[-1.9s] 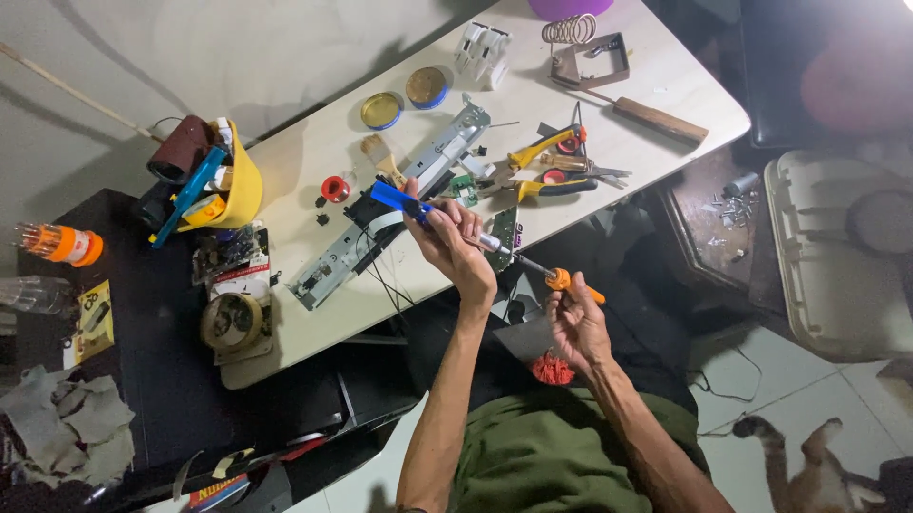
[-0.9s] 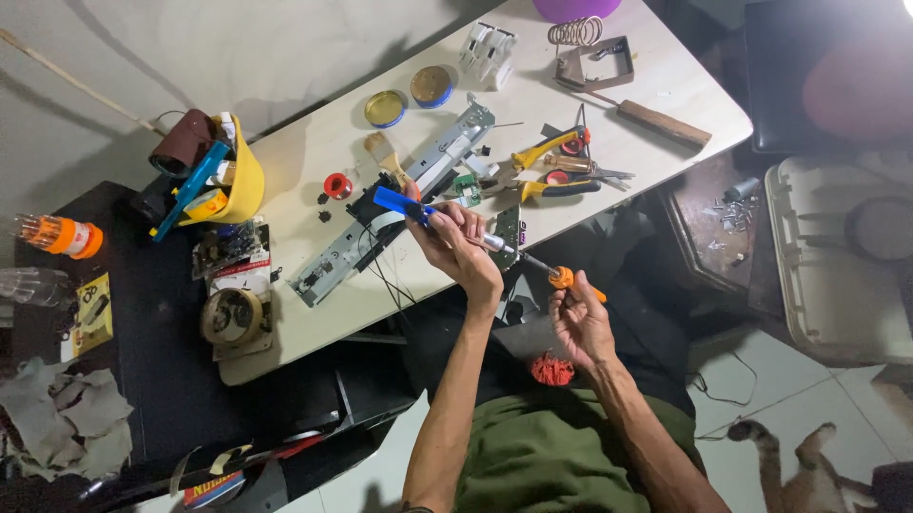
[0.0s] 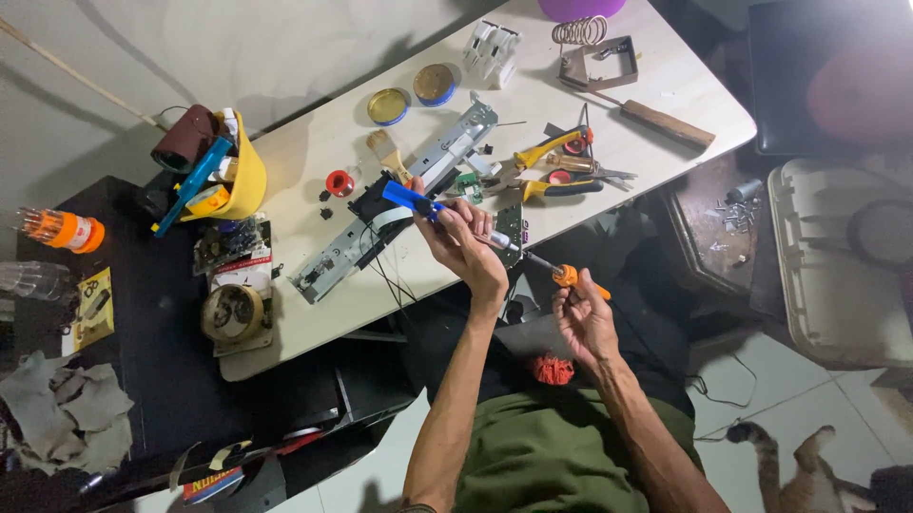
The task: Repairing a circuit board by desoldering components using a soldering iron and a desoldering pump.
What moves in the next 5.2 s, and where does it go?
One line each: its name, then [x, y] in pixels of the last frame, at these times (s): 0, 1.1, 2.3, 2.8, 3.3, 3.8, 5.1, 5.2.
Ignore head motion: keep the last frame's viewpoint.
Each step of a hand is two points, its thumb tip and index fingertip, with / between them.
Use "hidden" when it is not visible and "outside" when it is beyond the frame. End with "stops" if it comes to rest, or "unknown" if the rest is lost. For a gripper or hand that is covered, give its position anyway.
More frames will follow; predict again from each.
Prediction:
left hand: [446, 206]/[417, 181] [444, 205]/[420, 176] [442, 210]/[415, 185] [429, 209]/[412, 181] [430, 207]/[407, 184] [426, 206]/[401, 185] stops

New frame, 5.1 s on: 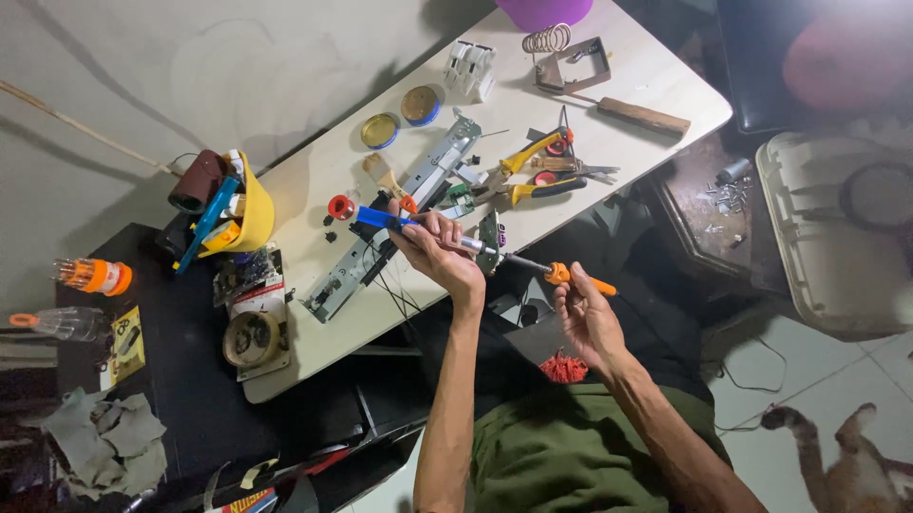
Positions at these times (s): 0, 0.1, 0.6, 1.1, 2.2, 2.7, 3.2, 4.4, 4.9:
blue and silver desoldering pump: [422, 232] [422, 231] [423, 232] [426, 233] [426, 233] [423, 234] [422, 236] [450, 216] [477, 222]
left hand: [410, 225]/[393, 204] [410, 224]/[395, 205] [409, 224]/[394, 202] [412, 225]/[396, 203] [413, 226]/[397, 205] [421, 229]/[401, 211] [422, 230]/[401, 212] [489, 278]/[460, 220] [505, 287]/[473, 227]

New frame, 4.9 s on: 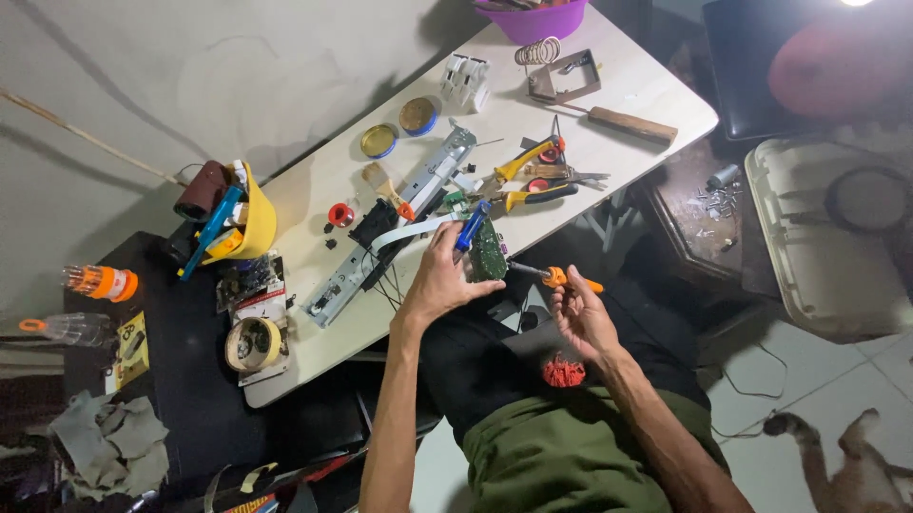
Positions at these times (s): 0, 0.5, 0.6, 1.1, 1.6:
blue and silver desoldering pump: [472, 225] [477, 217] [467, 210] [335, 142] [262, 112]
orange-handled soldering iron: [558, 278] [576, 279] [580, 282] [585, 288] [576, 286]
green circuit board: [489, 252] [499, 252] [494, 244] [397, 152] [307, 101]
left hand: [500, 288]/[468, 230] [514, 289]/[473, 208] [516, 277]/[463, 199] [456, 154]/[316, 127] [365, 82]/[230, 102]
right hand: [570, 269]/[561, 283] [590, 270]/[573, 277] [593, 270]/[576, 276] [601, 280]/[587, 285] [591, 276]/[579, 284]

